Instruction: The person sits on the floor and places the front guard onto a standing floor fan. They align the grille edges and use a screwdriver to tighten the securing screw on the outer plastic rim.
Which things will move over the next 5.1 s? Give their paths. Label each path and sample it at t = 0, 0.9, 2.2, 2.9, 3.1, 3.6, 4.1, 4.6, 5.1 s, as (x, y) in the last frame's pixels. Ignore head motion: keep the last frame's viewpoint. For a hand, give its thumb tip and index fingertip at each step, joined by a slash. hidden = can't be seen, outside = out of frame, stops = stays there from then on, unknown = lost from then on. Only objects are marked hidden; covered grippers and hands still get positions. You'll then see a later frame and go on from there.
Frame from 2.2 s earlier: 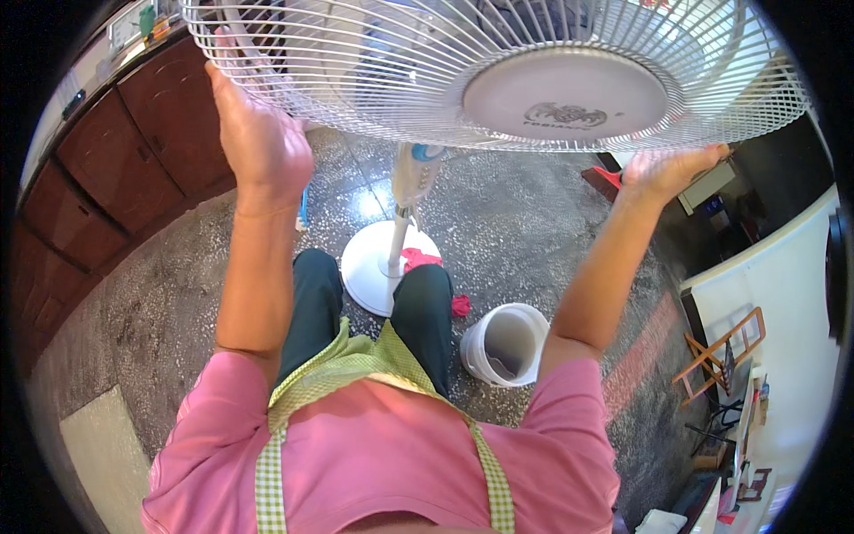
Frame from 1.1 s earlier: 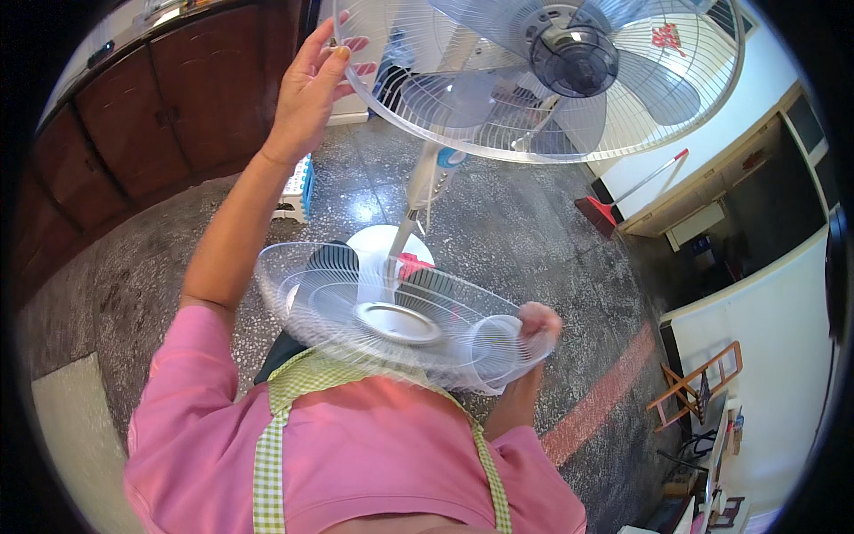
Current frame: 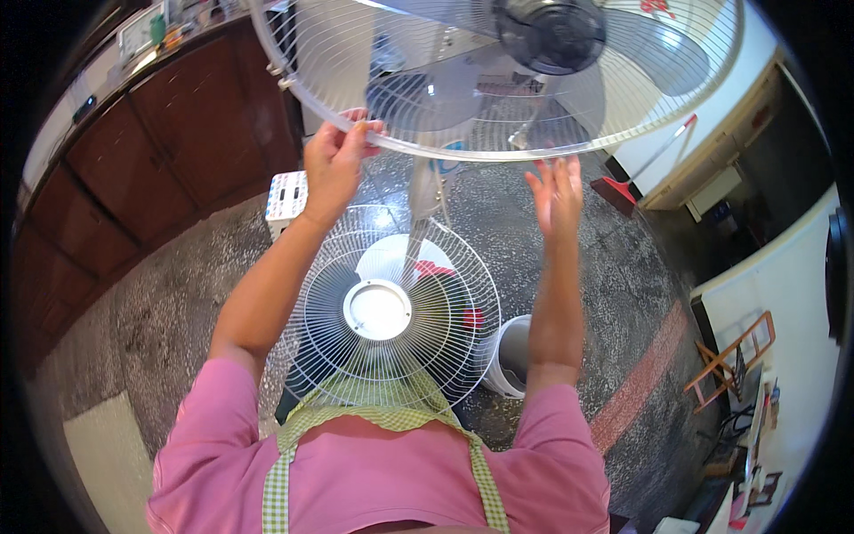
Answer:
white wire front fan guard: (384, 307) (384, 307) (384, 307) (384, 307) (384, 307) (409, 280) (571, 185) (627, 79) (568, 29)
white plastic fan rim ring: (500, 40) outside outside (494, 8) stops
left hand: (362, 123)/(366, 114) (355, 121)/(359, 114) (242, 20)/(270, 13) (277, 157)/(283, 140) (245, 275)/(277, 255) (265, 294)/(276, 260) (296, 165)/(323, 165) (273, 80)/(260, 60) (274, 35)/(277, 11)
right hand: (561, 160)/(563, 148) (624, 145)/(633, 138) (728, 80)/(718, 74) (502, 235)/(484, 222) (518, 304)/(494, 279) (527, 303)/(527, 276) (644, 312)/(618, 268) (711, 223)/(689, 168) (694, 189)/(661, 153)

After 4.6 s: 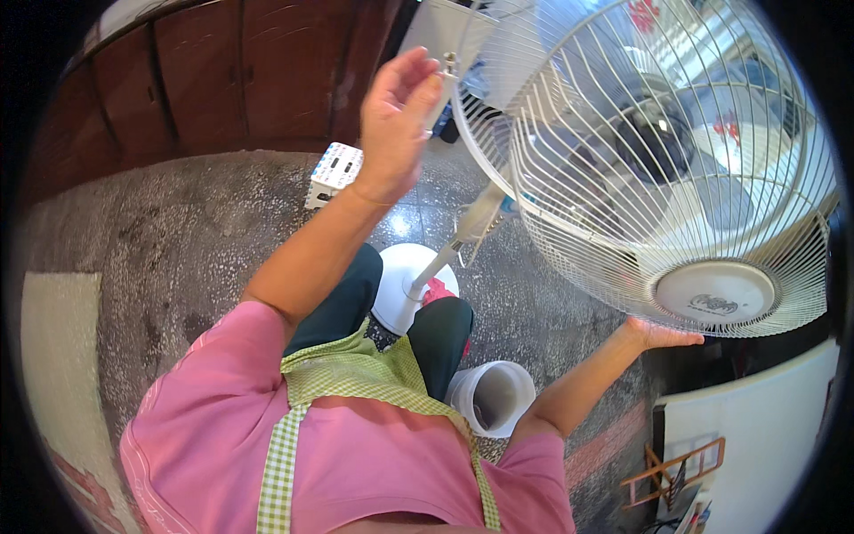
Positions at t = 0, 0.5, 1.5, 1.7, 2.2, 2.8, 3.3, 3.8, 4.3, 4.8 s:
white wire front fan guard: (681, 200) (659, 149) (633, 142) (634, 141) (633, 137) (629, 132) (623, 146) (619, 166) (619, 170) (627, 169)
white plastic fan rim ring: (640, 100) (640, 100) (660, 100) (663, 99) (663, 102) (660, 96) (649, 123) (626, 151) (621, 157) (619, 148)
left hand: (434, 77)/(425, 50) (464, 43)/(462, 18) (447, 43)/(449, 26) (445, 42)/(447, 25) (447, 44)/(451, 27) (439, 44)/(444, 27) (440, 36)/(447, 23) (432, 31)/(447, 21) (432, 27)/(446, 16) (439, 28)/(447, 12)
right hand: (702, 340)/(700, 290) (698, 309)/(682, 269) (673, 294)/(660, 265) (675, 294)/(660, 265) (676, 292)/(657, 262) (684, 288)/(670, 260) (686, 279)/(668, 257) (694, 275)/(680, 244) (695, 276)/(682, 236) (697, 271)/(685, 244)

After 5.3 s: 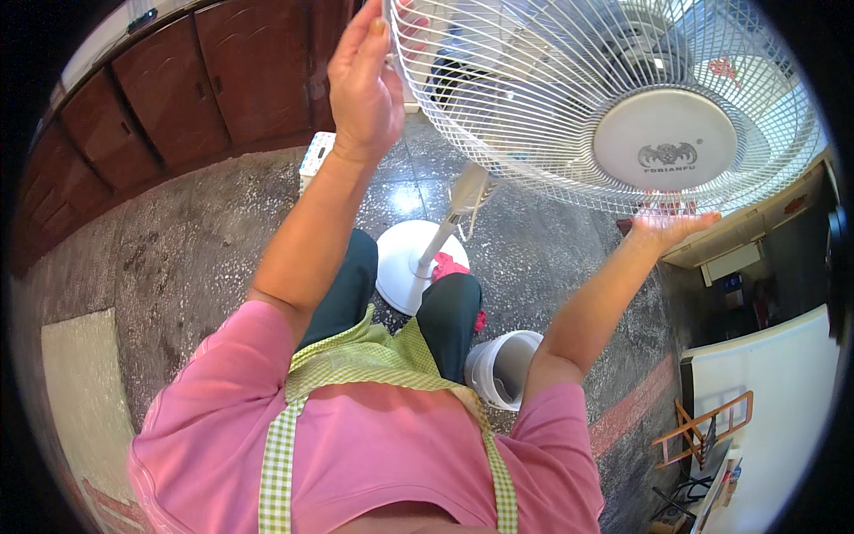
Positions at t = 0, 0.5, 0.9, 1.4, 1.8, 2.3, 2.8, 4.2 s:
white wire front fan guard: (627, 96) (629, 99) (626, 100) (617, 99) (624, 106) (600, 72) (629, 49) (621, 63)
white plastic fan rim ring: (600, 60) (604, 64) (598, 65) (592, 68) (597, 76) (576, 42) (678, 21) (637, 39)
left hand: (385, 32)/(393, 2) (477, 154)/(480, 132) (475, 147)/(473, 130) (468, 133)/(468, 128) (474, 140)/(473, 133) (450, 158)/(452, 142) unknown
right hand: (717, 219)/(698, 192) (718, 217)/(700, 191) (720, 226)/(702, 194) (691, 231)/(670, 210) (656, 237)/(633, 185) (654, 214)/(625, 181) (628, 206)/(602, 174) (633, 215)/(603, 184)

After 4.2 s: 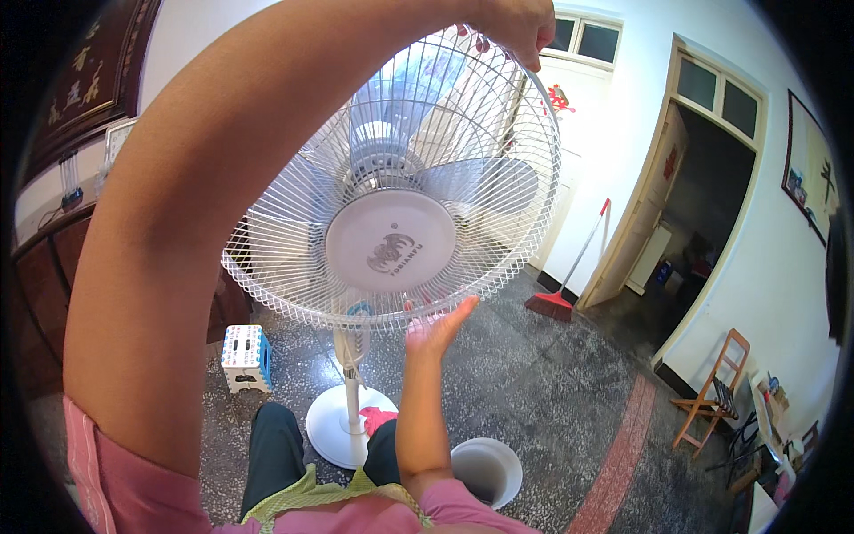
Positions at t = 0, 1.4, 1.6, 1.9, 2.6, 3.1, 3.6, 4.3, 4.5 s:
white wire front fan guard: (390, 194) (393, 198) (365, 196) (371, 190) (384, 193) (403, 186) (385, 196) (441, 186) (445, 186)
white plastic fan rim ring: (387, 167) hidden (346, 178) (345, 167) (368, 161) (356, 164) (350, 176) (362, 189) (365, 193)
right hand: (476, 303)/(451, 291) (484, 298)/(458, 284) (479, 293)/(455, 281) (488, 297)/(469, 288) (486, 296)/(467, 289) (492, 289)/(470, 281) (495, 289)/(480, 281) (507, 279)/(485, 264) (506, 279)/(485, 259)

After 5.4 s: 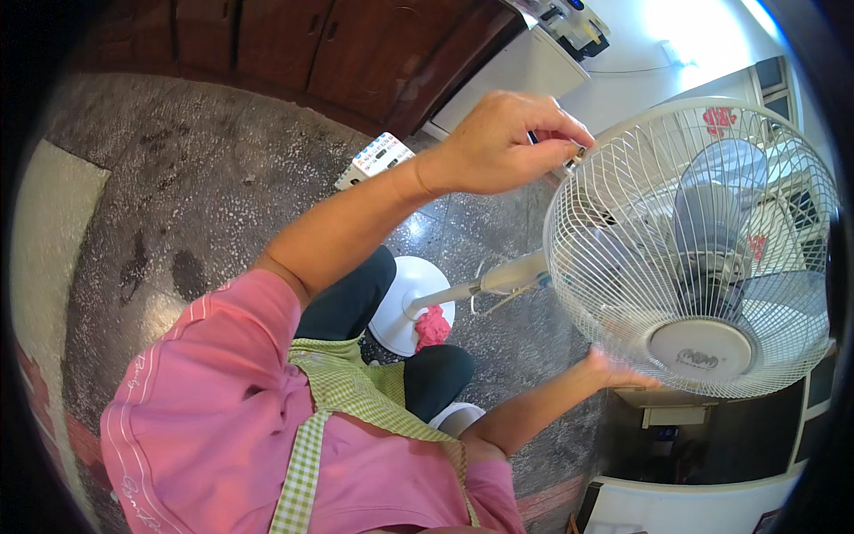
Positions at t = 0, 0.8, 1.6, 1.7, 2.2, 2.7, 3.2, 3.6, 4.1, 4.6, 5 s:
white wire front fan guard: (694, 270) (688, 268) (699, 265) (700, 268) (695, 268) (695, 261) (685, 257) (679, 265) (668, 282) (689, 261) (703, 264)
white plastic fan rim ring: (690, 240) (686, 240) (715, 236) (717, 241) (702, 232) (702, 226) (696, 225) (685, 234) (667, 244) (699, 227) (739, 254)
left hand: (566, 149)/(585, 139) (573, 157)/(583, 154) (636, 214)/(667, 97) (637, 215)/(669, 98) (567, 234)/(576, 137) (570, 240)/(586, 167) (566, 220)/(573, 155) (571, 215)/(581, 156) (538, 187)/(573, 165) (541, 107)/(590, 128) unknown
right hand: (661, 386)/(655, 338) (660, 389)/(648, 350) (650, 380)/(643, 340) (649, 379)/(644, 337) (647, 383)/(642, 338) (646, 387)/(641, 340) (647, 389)/(633, 350) (659, 387)/(658, 343) (659, 392)/(659, 350) stops

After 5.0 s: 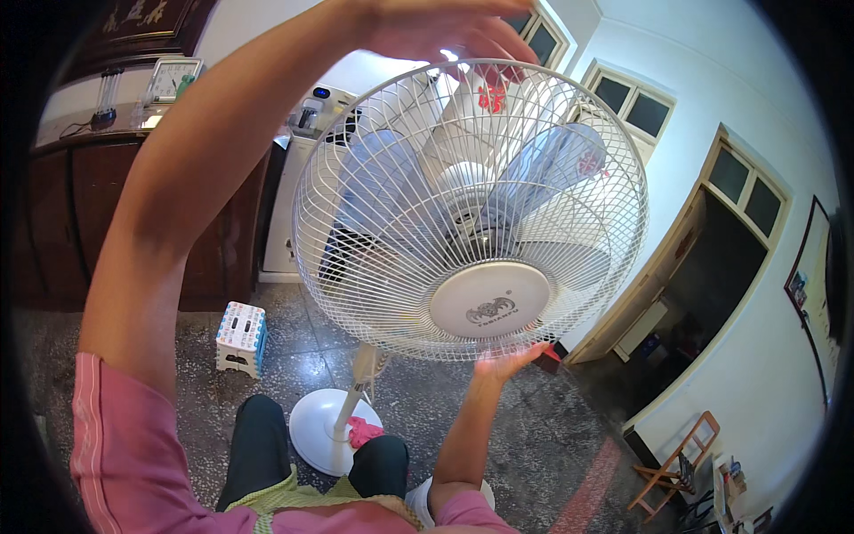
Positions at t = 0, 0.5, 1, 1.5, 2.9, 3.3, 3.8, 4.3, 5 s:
white wire front fan guard: (474, 234) (474, 232) (479, 236) (482, 237) (475, 241) (476, 241) (483, 250) (481, 240) (501, 232)
white plastic fan rim ring: (468, 203) (466, 202) (462, 206) (457, 213) (445, 224) (446, 223) (457, 231) (458, 221) (442, 227)
left hand: (511, 1)/(513, 56) (540, 10)/(537, 86) (395, 57)/(452, 110) (315, 227)/(365, 251) (311, 277)/(349, 260) (345, 315)/(348, 268) (350, 311)/(346, 263) (350, 309)/(344, 260) (304, 269)/(310, 257)
right hand: (546, 346)/(528, 320) (549, 347)/(529, 322) (555, 345)/(536, 326) (559, 343)/(542, 318) (557, 333)/(552, 313) (558, 339)/(554, 319) (553, 338)/(545, 327) (542, 349)/(524, 322) (546, 344)/(528, 319)

